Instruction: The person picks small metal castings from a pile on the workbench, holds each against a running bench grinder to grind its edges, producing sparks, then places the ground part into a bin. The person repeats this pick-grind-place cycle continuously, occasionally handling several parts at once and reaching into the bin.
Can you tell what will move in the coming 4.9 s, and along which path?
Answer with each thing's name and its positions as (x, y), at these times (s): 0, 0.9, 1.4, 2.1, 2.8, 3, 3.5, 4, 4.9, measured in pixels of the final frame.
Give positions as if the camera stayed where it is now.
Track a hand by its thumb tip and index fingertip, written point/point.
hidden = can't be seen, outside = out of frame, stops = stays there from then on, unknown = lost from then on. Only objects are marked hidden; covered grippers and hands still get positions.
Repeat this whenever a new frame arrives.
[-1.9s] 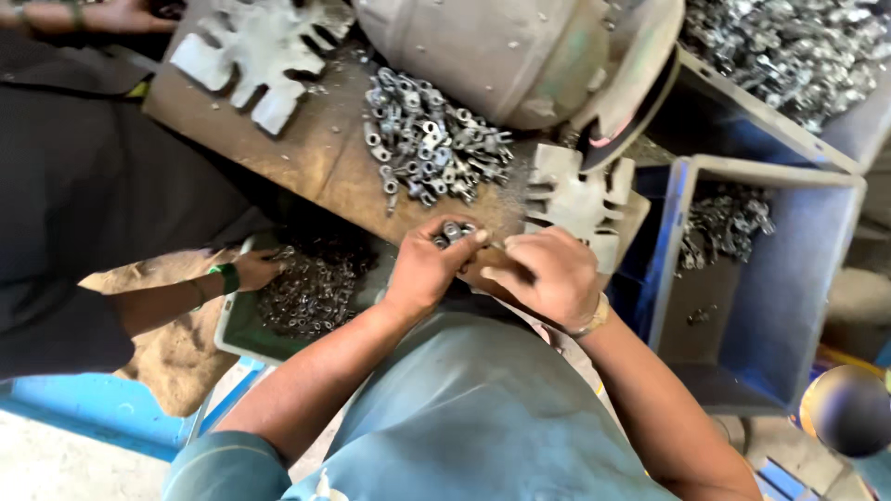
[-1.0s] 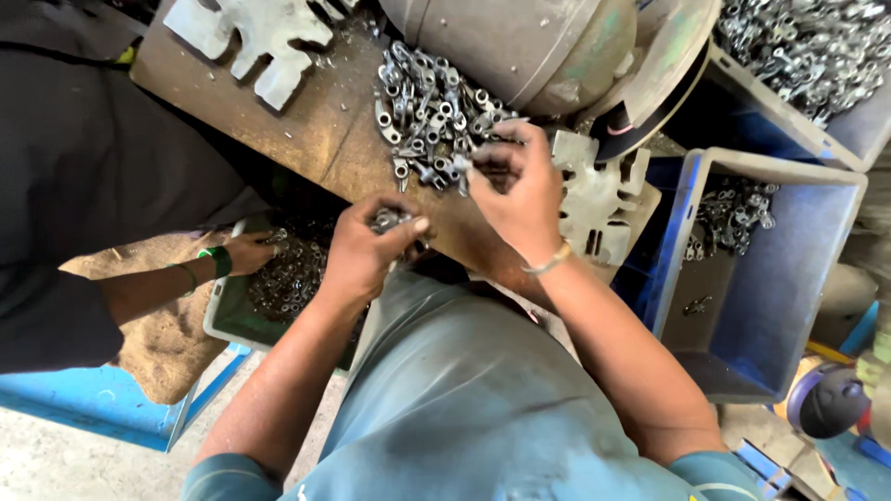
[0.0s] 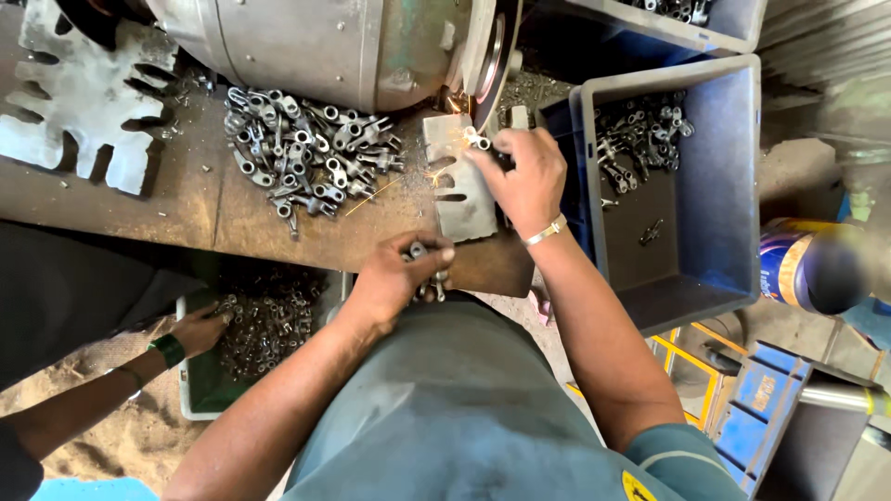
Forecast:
handful of small metal castings: (425, 267) (397, 243) (338, 270) (368, 224) (315, 246) (305, 238) (357, 247) (437, 219) (425, 255)
small metal casting: (477, 141) (421, 236) hidden hidden hidden hidden hidden hidden hidden
small metal casting: hidden hidden hidden hidden hidden hidden (398, 214) (483, 160) (483, 172)
left hand: (450, 255)/(450, 252) (400, 222)/(412, 221) (338, 249)/(347, 243) (401, 227)/(398, 215) (320, 215)/(326, 218) (315, 211)/(318, 214) (384, 230)/(381, 214) (457, 202)/(455, 200) (449, 243)/(451, 226)
right hand: (452, 135)/(489, 126) (434, 239)/(443, 222) (336, 142)/(299, 110) (418, 220)/(418, 183) (427, 226)/(427, 210) (365, 190)/(351, 156) (396, 221)/(405, 160) (468, 167)/(491, 143) (471, 187)/(498, 179)

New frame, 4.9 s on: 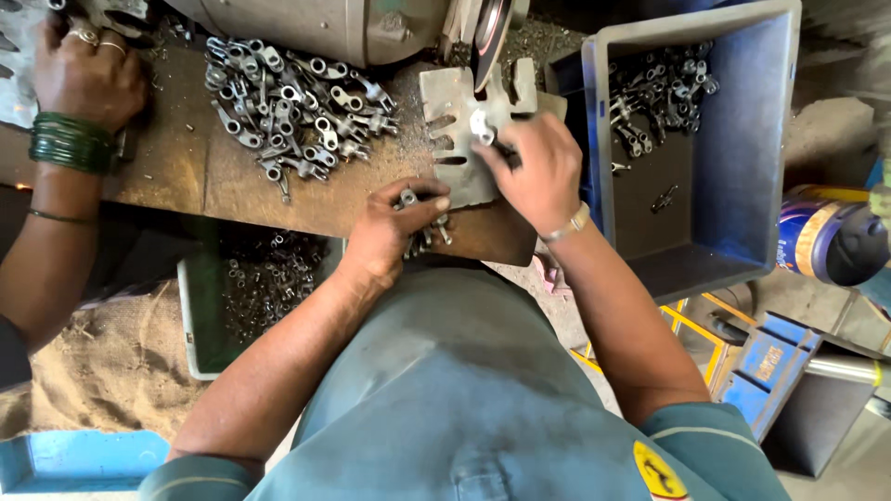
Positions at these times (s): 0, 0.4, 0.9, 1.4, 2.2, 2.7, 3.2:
handful of small metal castings: (420, 218) (443, 202) (425, 193) (430, 206) hidden hidden hidden
small metal casting: (482, 129) (482, 188) (483, 136) (490, 117) hidden hidden hidden
left hand: (445, 206)/(448, 189) (466, 200)/(473, 172) (450, 182)/(450, 167) (455, 197)/(451, 166) unknown
right hand: (469, 146)/(498, 137) (497, 210)/(496, 198) (482, 149)/(499, 136) (479, 125)/(500, 117) (542, 248)/(559, 241) (500, 240)/(521, 247) (466, 210)/(468, 194)

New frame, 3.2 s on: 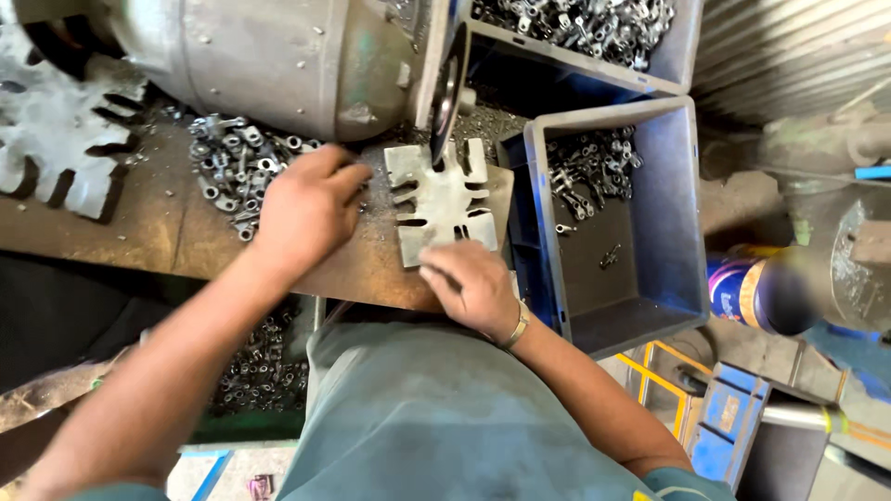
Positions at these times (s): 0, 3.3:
left hand: (371, 195)/(367, 179) (328, 264)/(335, 249)
right hand: (422, 268)/(423, 253) (573, 149)/(605, 133)

